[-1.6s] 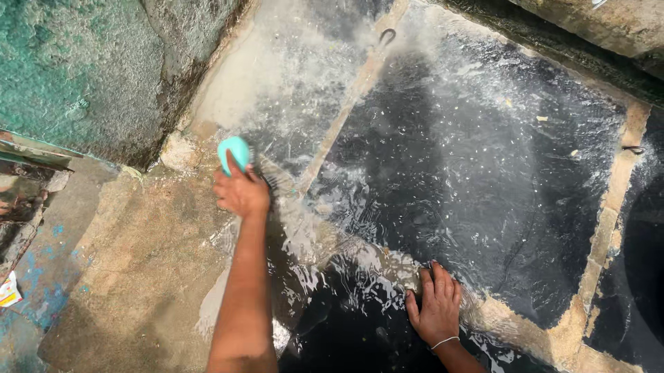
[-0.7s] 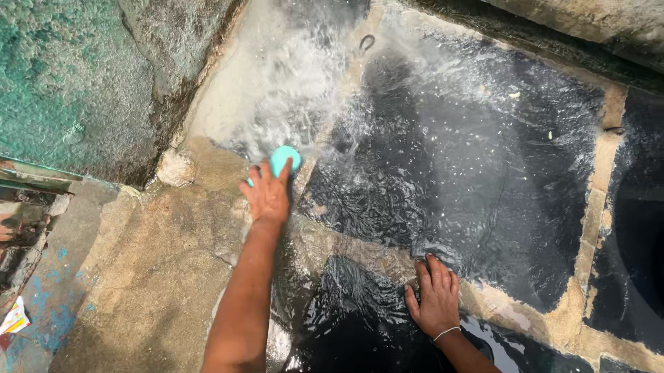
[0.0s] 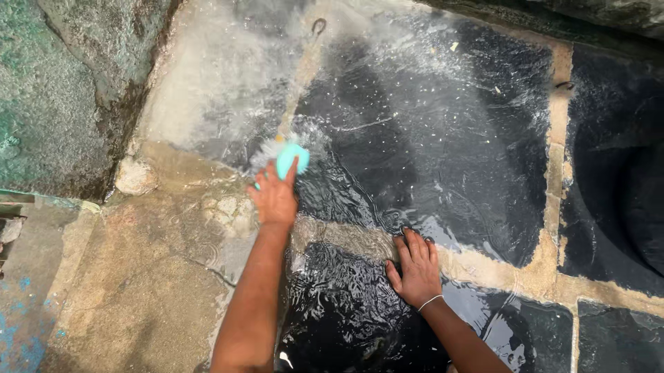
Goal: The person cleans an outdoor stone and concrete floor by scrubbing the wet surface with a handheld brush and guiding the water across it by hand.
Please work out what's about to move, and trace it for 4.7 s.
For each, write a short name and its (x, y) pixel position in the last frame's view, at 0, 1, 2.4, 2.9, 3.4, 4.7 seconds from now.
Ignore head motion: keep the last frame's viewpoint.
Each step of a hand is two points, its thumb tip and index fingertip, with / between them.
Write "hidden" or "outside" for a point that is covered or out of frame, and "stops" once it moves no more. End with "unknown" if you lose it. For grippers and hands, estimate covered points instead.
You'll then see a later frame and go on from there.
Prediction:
turquoise scrub brush: (290, 162) (560, 247) (584, 118) (307, 76) (554, 73) (544, 68)
left hand: (287, 199)/(295, 164) (305, 260)/(256, 201) (286, 244)/(255, 211) (283, 237)/(251, 213) (262, 236)/(259, 213) (261, 231)/(256, 217)
right hand: (388, 263)/(398, 238) (546, 257)/(579, 252) (555, 126)/(585, 111) (317, 96)/(319, 65) (533, 89)/(554, 66) (519, 78)/(553, 54)

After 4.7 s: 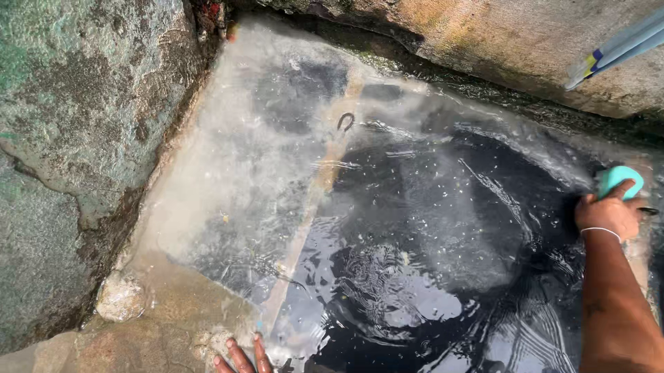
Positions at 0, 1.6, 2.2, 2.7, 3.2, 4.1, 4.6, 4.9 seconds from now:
turquoise scrub brush: (619, 184) (396, 84) (333, 200) (407, 116) (607, 306) outside outside outside
right hand: (584, 190)/(632, 169) (380, 104)/(408, 80) (345, 222)/(332, 184) (406, 144)/(409, 110) (581, 323)/(619, 297) outside outside outside

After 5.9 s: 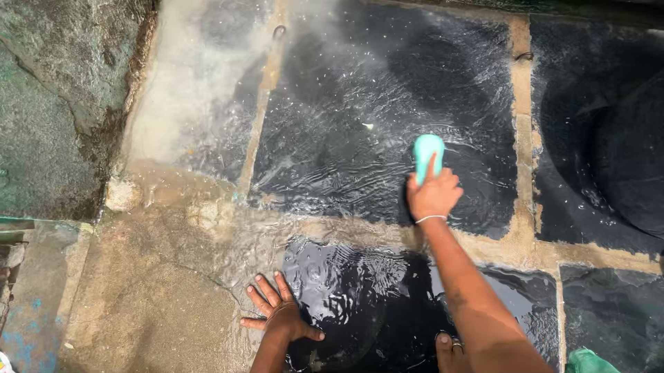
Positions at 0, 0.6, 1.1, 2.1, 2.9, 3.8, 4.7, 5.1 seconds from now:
turquoise scrub brush: (428, 157) (440, 135) (391, 104) (491, 211) (456, 226) (467, 246) (260, 194) (209, 247)
left hand: (324, 337)/(272, 275) (325, 337)/(272, 275) (325, 334)/(273, 271) (323, 340)/(269, 276) (323, 339)/(271, 275) (322, 340)/(272, 274) (301, 334)/(256, 284) (234, 325)/(170, 308)
right hand: (413, 179)/(438, 157) (433, 160)/(447, 132) (382, 130)/(398, 101) (466, 229)/(501, 211) (435, 245)/(459, 220) (446, 267)/(468, 240) (265, 223)/(258, 191) (227, 264)/(203, 239)

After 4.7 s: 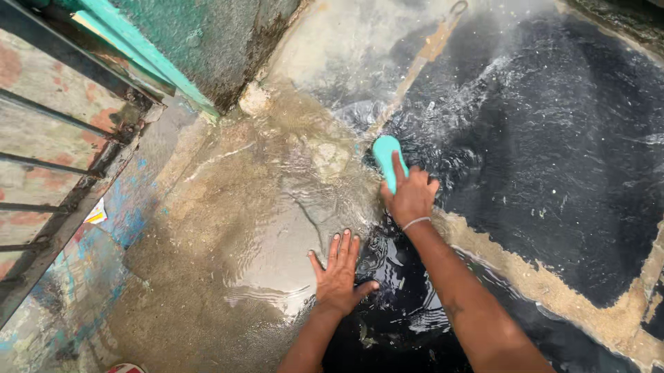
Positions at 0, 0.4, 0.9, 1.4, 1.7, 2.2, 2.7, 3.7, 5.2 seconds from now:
turquoise scrub brush: (390, 161) (324, 189) (317, 221) (321, 167) (329, 171) (375, 182) (254, 138) (190, 229) (420, 302)
left hand: (371, 305)/(348, 241) (319, 268)/(267, 226) (315, 288)/(269, 226) (318, 289)/(270, 228) (318, 286)/(271, 227) (318, 287)/(270, 228) (317, 285)/(270, 226) (314, 275)/(278, 225) (341, 309)/(293, 242)
right hand: (380, 190)/(390, 157) (331, 211)/(324, 179) (326, 239)/(316, 205) (329, 192)/(324, 157) (336, 192)/(333, 159) (374, 200)/(373, 169) (258, 168)/(262, 131) (215, 241)/(190, 212) (413, 324)/(438, 298)

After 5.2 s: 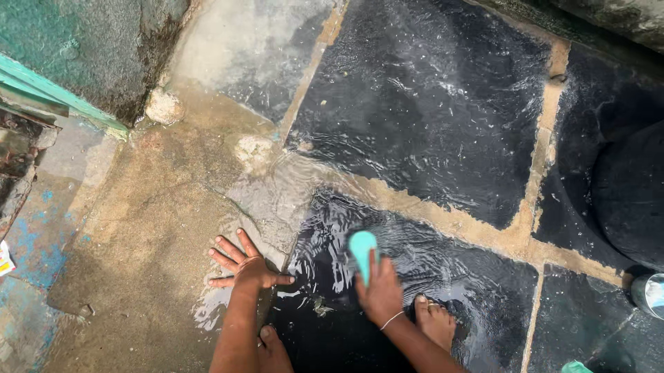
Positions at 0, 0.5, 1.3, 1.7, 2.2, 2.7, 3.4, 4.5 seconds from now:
turquoise scrub brush: (364, 255) (470, 150) (355, 139) (514, 153) (258, 154) (506, 129) (257, 120) (299, 206)
right hand: (362, 276)/(378, 247) (454, 167)/(477, 143) (359, 164)/(361, 135) (486, 162)/(521, 143) (268, 182)/(263, 139) (484, 142)/(517, 120) (267, 145)/(263, 106) (313, 226)/(316, 191)

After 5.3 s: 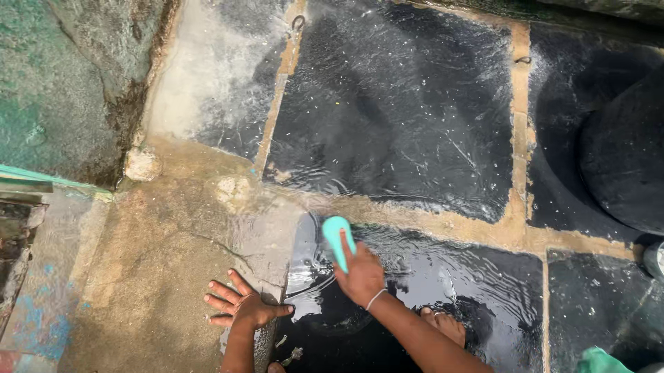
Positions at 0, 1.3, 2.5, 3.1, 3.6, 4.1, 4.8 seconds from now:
turquoise scrub brush: (338, 240) (317, 159) (320, 147) (323, 185) (410, 155) (329, 123) (315, 156)
right hand: (338, 266)/(346, 232) (326, 184)/(325, 152) (327, 171)/(325, 141) (327, 208)/(331, 177) (406, 179)/(416, 151) (324, 149)/(337, 118) (323, 179)/(319, 146)

